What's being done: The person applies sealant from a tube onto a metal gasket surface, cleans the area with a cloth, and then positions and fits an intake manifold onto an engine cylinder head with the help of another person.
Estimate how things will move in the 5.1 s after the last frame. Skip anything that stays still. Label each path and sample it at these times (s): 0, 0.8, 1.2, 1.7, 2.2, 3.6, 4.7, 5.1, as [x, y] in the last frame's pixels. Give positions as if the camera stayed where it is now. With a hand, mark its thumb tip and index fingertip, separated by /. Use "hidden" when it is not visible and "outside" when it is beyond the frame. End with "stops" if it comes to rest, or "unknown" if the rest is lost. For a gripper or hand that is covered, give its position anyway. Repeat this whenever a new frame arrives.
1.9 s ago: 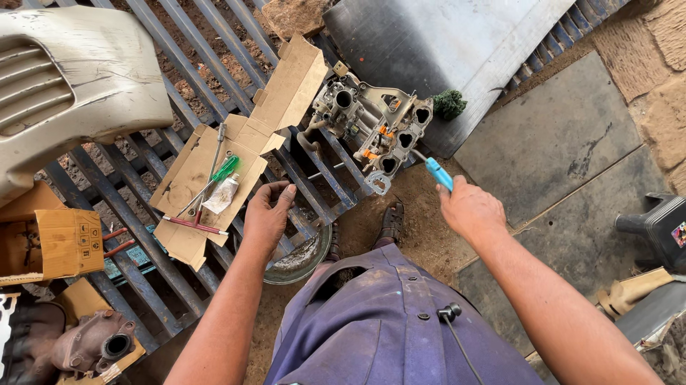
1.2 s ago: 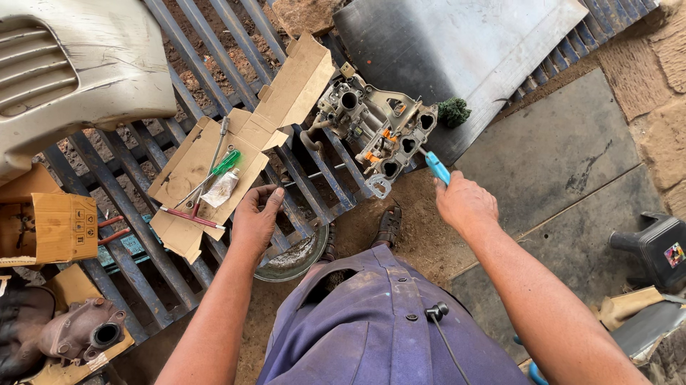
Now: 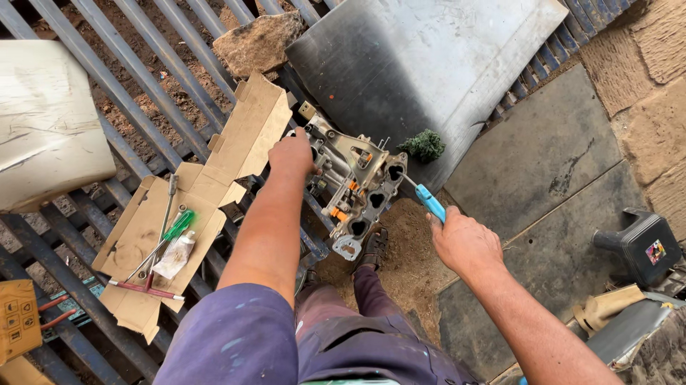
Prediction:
aluminium intake manifold: [348, 180] [344, 177] [350, 182] [350, 186] [352, 186] [340, 175] [361, 178] [359, 197]
blue-handled scraper: [428, 200] [429, 202] [431, 221] [410, 261] [403, 275] hidden hidden hidden
left hand: [323, 176]/[297, 129] [324, 171]/[291, 134] [325, 170]/[303, 135] [331, 170]/[306, 129] [333, 168]/[308, 124] [328, 165]/[304, 127] [343, 172]/[323, 150] [326, 197]/[304, 181]
right hand: [432, 217]/[451, 226] [432, 220]/[452, 233] [433, 239]/[453, 250] [415, 280]/[436, 291] [412, 293]/[432, 301] outside [362, 153]/[334, 172] [362, 181]/[344, 168]

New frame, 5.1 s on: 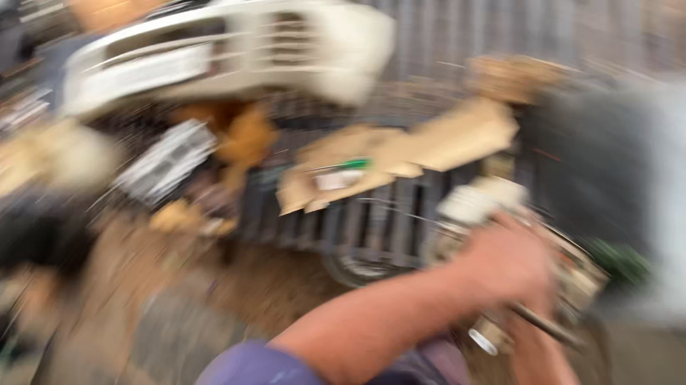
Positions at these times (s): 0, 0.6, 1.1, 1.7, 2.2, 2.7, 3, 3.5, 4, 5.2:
aluminium intake manifold: [514, 257] [350, 250] [68, 291] outside outside outside outside outside outside [60, 119]
left hand: [484, 234]/[477, 208] [262, 271]/[270, 249] [100, 349]/[61, 302] outside outside outside outside outside outside [28, 101]/[62, 115]
right hand: [528, 250]/[520, 229] [395, 226]/[377, 194] [49, 279]/[35, 247] outside [42, 171]/[57, 147] [4, 122]/[2, 94] outside/[16, 118] [73, 171]/[104, 162] [39, 184]/[74, 142] [77, 155]/[75, 93]

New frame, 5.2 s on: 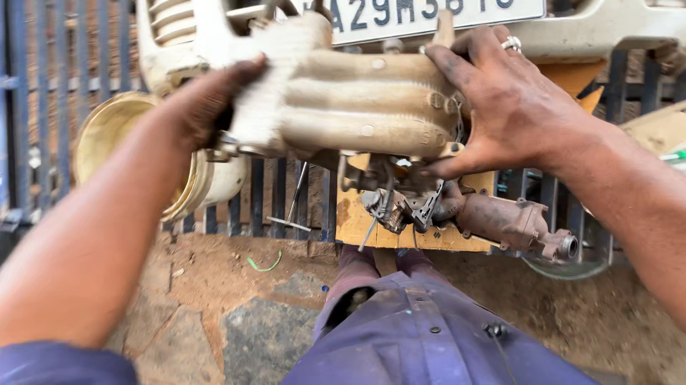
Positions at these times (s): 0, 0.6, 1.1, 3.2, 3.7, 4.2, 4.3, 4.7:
aluminium intake manifold: [348, 102] [358, 142] [329, 154] hidden [374, 97] [330, 130] [326, 137] [359, 124]
white car bumper with number plate: [418, 24] [418, 24] [418, 24] outside stops
left hand: [267, 61]/[274, 86] [300, 95]/[304, 118] [241, 109]/[292, 139] [300, 20]/[322, 59] [319, 80]/[329, 111] [288, 88]/[296, 119] [285, 95]/[290, 128] [309, 85]/[309, 117]
right hand: [440, 180]/[441, 49] [409, 212]/[424, 94] [373, 220]/[362, 88] unknown

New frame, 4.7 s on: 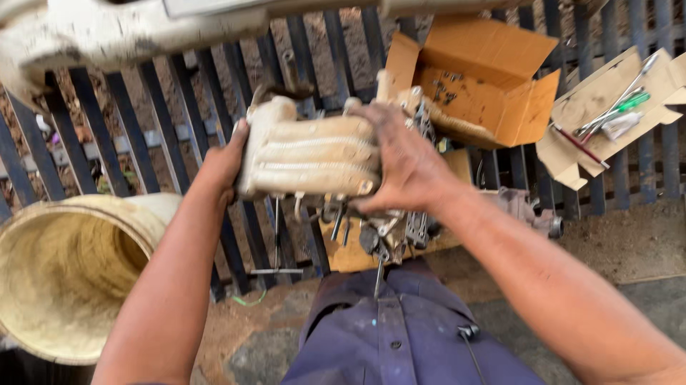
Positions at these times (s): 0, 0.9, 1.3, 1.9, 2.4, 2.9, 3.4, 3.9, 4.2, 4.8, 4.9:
aluminium intake manifold: [316, 152] [323, 147] [319, 143] [328, 150] [328, 151] [312, 184] [310, 202] stops
small steel bolt: hidden hidden hidden hidden hidden hidden [446, 105] [490, 91] [496, 93] [452, 93] [438, 100]
left hand: [244, 117]/[253, 148] [257, 104]/[257, 137] [257, 99]/[256, 131] [265, 107]/[263, 137] [279, 116]/[271, 131] [259, 141]/[242, 162] [255, 152]/[236, 169] [256, 158]/[240, 176] [251, 160]/[237, 179] [250, 159]/[236, 176] [253, 156]/[241, 172]
right hand: [358, 214]/[355, 109] [374, 200]/[377, 102] [374, 196]/[374, 90] [378, 203]/[379, 104] [382, 200]/[396, 102] [462, 109]/[465, 100] [442, 104]/[451, 98] [504, 95]/[496, 87] [503, 95]/[499, 89] [457, 96]/[452, 86] [447, 101]/[442, 91]

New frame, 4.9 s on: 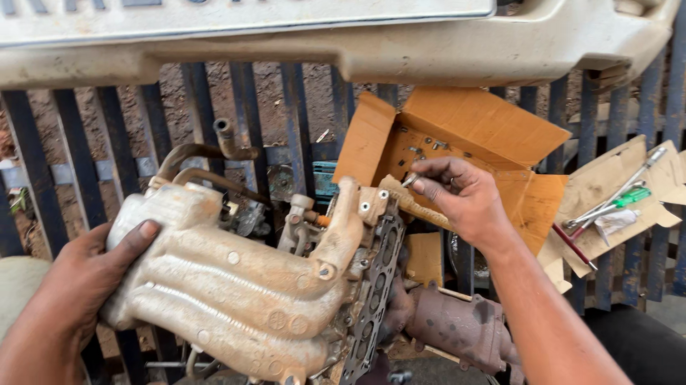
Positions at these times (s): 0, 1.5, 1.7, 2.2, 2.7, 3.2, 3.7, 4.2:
aluminium intake manifold: [230, 283] [215, 279] [212, 276] [206, 268] [209, 278] [209, 280] stops
small steel bolt: [409, 180] [372, 194] [375, 190] [367, 187] [448, 189] hidden hidden hidden
small steel bolt: hidden hidden hidden hidden hidden [417, 149] [500, 180] [442, 177]
left hand: [151, 226]/[141, 234] [138, 223]/[130, 236] [135, 221]/[123, 240] [129, 223]/[113, 232] [130, 227]/[114, 245] [133, 228]/[117, 244] [132, 228]/[119, 239] [134, 226]/[125, 235]
right hand: [420, 184]/[416, 168] [371, 203]/[376, 187] [374, 199]/[383, 189] [375, 203]/[373, 187] [439, 192]/[444, 180] [423, 157]/[420, 147] [503, 185]/[504, 176] [439, 181]/[441, 176]

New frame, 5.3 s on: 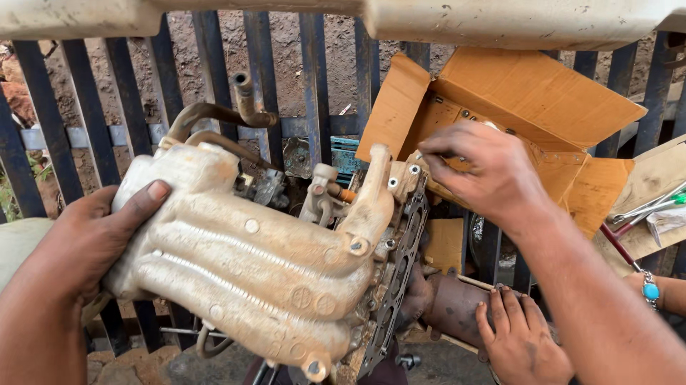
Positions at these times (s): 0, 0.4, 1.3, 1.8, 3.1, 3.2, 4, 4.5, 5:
aluminium intake manifold: [247, 257] [252, 250] [252, 229] [255, 230] [254, 224] [252, 225] [233, 241] [226, 248] [226, 260]
small steel bolt: [419, 154] [414, 165] [414, 167] [412, 162] [410, 162] [404, 162] [405, 167] [405, 168] [470, 159]
left hand: [159, 188]/[147, 208] [163, 185]/[143, 202] [169, 175]/[141, 193] [169, 174]/[141, 188] [165, 176]/[141, 193] [163, 176]/[141, 195] [155, 180]/[133, 195] [150, 182]/[140, 193] [152, 187]/[137, 198]
right hand: [433, 161]/[429, 147] [429, 168]/[416, 155] [422, 165]/[419, 153] [415, 167]/[413, 157] [411, 165]/[416, 157] [414, 163]/[424, 158] [407, 171]/[415, 164] [403, 174]/[411, 161] [471, 157]/[478, 151]

